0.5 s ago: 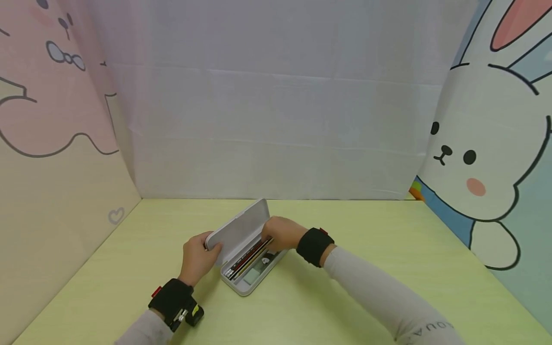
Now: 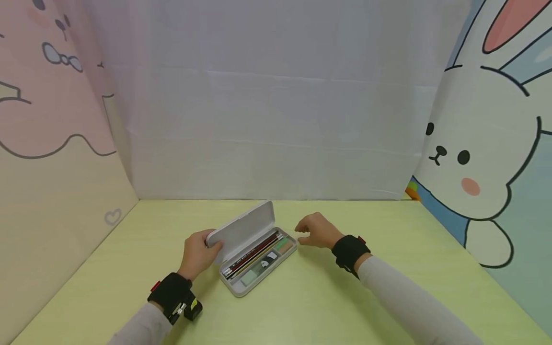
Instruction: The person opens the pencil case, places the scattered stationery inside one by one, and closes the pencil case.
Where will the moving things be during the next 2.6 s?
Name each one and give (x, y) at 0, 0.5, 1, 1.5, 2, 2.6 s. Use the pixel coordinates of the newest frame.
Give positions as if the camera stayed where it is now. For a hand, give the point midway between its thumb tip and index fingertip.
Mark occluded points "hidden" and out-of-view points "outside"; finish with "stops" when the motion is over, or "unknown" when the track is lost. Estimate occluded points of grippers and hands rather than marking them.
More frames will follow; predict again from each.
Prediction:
white hinged pencil case: (252, 250) (265, 246) (276, 244) (283, 244) (284, 250) hidden
left hand: (222, 239) (236, 229) (250, 223) (259, 223) (259, 222) unknown
right hand: (296, 236) (311, 226) (307, 216) (304, 221) (309, 221) unknown

